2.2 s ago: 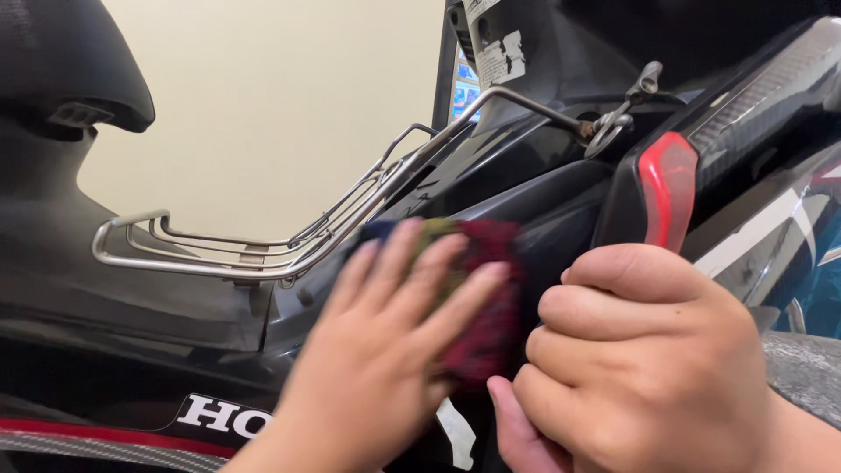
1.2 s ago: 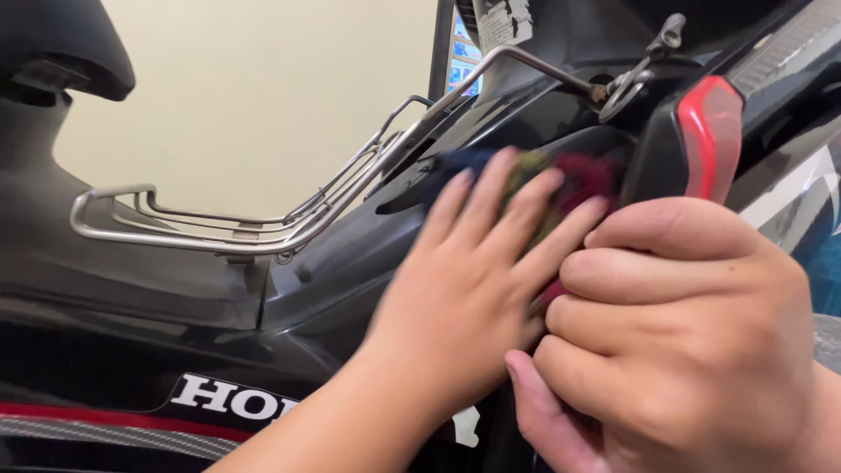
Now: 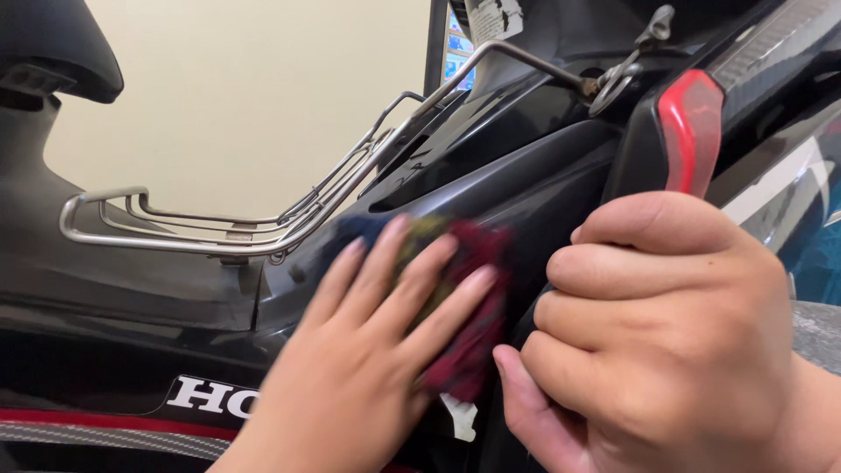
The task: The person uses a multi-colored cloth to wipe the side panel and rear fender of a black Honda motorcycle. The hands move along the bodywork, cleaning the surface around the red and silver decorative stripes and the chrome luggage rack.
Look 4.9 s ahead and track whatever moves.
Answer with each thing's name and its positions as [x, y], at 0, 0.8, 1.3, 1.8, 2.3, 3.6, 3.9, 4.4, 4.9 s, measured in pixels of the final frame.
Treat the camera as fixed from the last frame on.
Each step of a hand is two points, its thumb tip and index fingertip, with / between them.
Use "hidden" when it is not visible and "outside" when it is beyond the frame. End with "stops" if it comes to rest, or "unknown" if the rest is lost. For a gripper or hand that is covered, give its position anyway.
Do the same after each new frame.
multi-colored cloth: [427, 297] [523, 199] [512, 222] [464, 259] [397, 302] [536, 180] [392, 304] [459, 288] [531, 217]
left hand: [455, 368]/[503, 275] [564, 285]/[587, 196] [553, 300]/[580, 212] [508, 328]/[530, 226] [432, 385]/[469, 275] [566, 254]/[594, 178] [416, 389]/[467, 279] [485, 362]/[528, 268] [563, 299]/[593, 211]
right hand: [498, 350]/[590, 386] [505, 347]/[579, 378] [500, 350]/[574, 377] [507, 347]/[594, 386] [489, 336]/[592, 393] [484, 351]/[579, 386] [487, 360]/[578, 395] [487, 358]/[586, 401] [496, 370]/[580, 387]

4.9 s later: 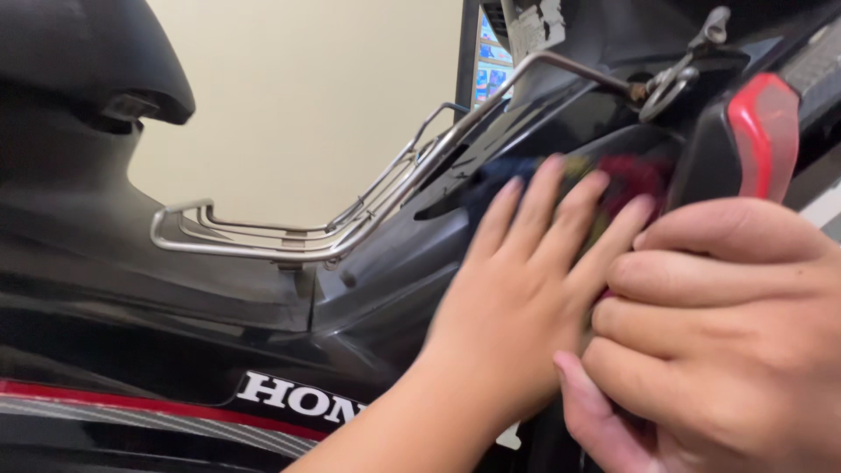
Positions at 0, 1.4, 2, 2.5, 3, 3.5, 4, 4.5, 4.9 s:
multi-colored cloth: [578, 218] [486, 265] [514, 226] [445, 295] [428, 289] [455, 279] [505, 243] [499, 218] [453, 268]
left hand: [613, 297]/[642, 211] [534, 353]/[554, 231] [556, 305]/[582, 198] [473, 368]/[514, 265] [463, 358]/[500, 262] [479, 360]/[517, 249] [513, 316]/[564, 228] [528, 319]/[536, 189] [487, 349]/[512, 223]
right hand: [557, 357]/[638, 378] [550, 338]/[650, 389] [539, 335]/[636, 374] [511, 340]/[618, 398] [524, 343]/[636, 401] [516, 343]/[625, 396] [541, 395]/[599, 373] [603, 220]/[617, 226] [595, 172]/[639, 197]

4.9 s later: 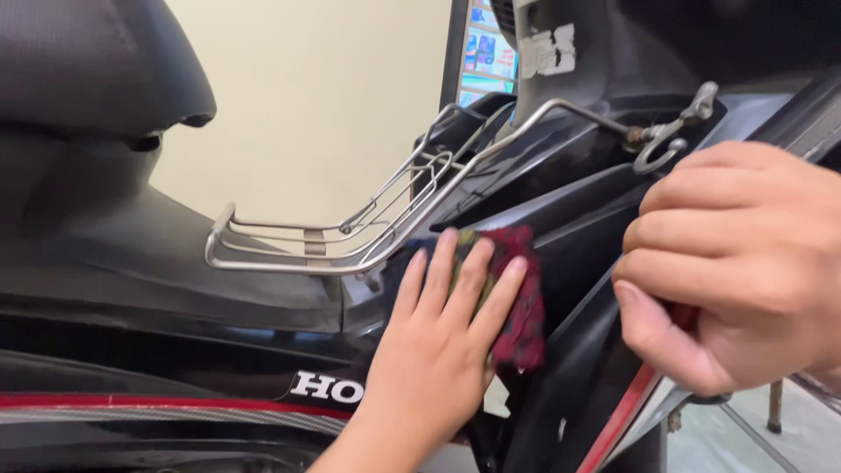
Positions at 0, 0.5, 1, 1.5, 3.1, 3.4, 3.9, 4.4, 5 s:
multi-colored cloth: [476, 294] [465, 329] [483, 325] [512, 285] [577, 408] [531, 465] outside outside outside
left hand: [499, 357]/[529, 267] [466, 379]/[525, 312] [494, 376]/[550, 310] [519, 355]/[566, 266] [588, 426]/[581, 390] outside/[532, 459] outside outside/[546, 457] outside/[541, 471]
right hand: [612, 286]/[637, 294] [624, 290]/[643, 302] [625, 287]/[653, 301] [629, 282]/[666, 309] [610, 312]/[647, 323] [612, 292]/[652, 313] [606, 293]/[667, 341] [606, 289]/[649, 324] [611, 292]/[635, 318]

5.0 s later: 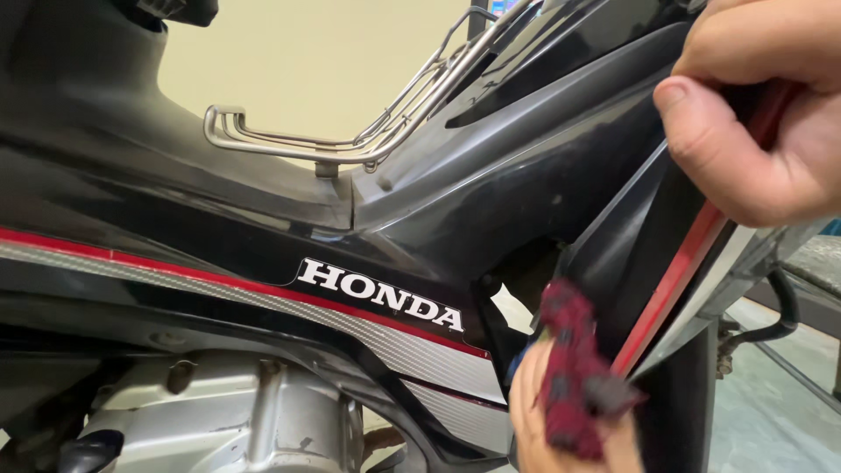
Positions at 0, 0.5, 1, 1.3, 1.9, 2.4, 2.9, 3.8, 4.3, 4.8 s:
multi-colored cloth: [578, 371] [621, 230] [609, 172] [624, 197] [630, 91] [616, 173] [620, 171] [587, 346] [598, 290] [625, 252]
left hand: [587, 375]/[571, 342] [653, 253]/[638, 163] [683, 184]/[673, 198] [670, 186]/[698, 192] [681, 59]/[750, 164] [656, 158]/[680, 204] [663, 163]/[689, 185] [659, 369]/[594, 300] [656, 326]/[588, 277] [662, 284]/[633, 260]
right hand: [666, 90]/[698, 127] [681, 78]/[695, 74] [696, 78]/outside [686, 73]/outside [693, 69]/[716, 21] [698, 54]/outside [684, 70]/[731, 28] [689, 73]/[752, 42] [681, 77]/[739, 11] [695, 60]/[787, 33]

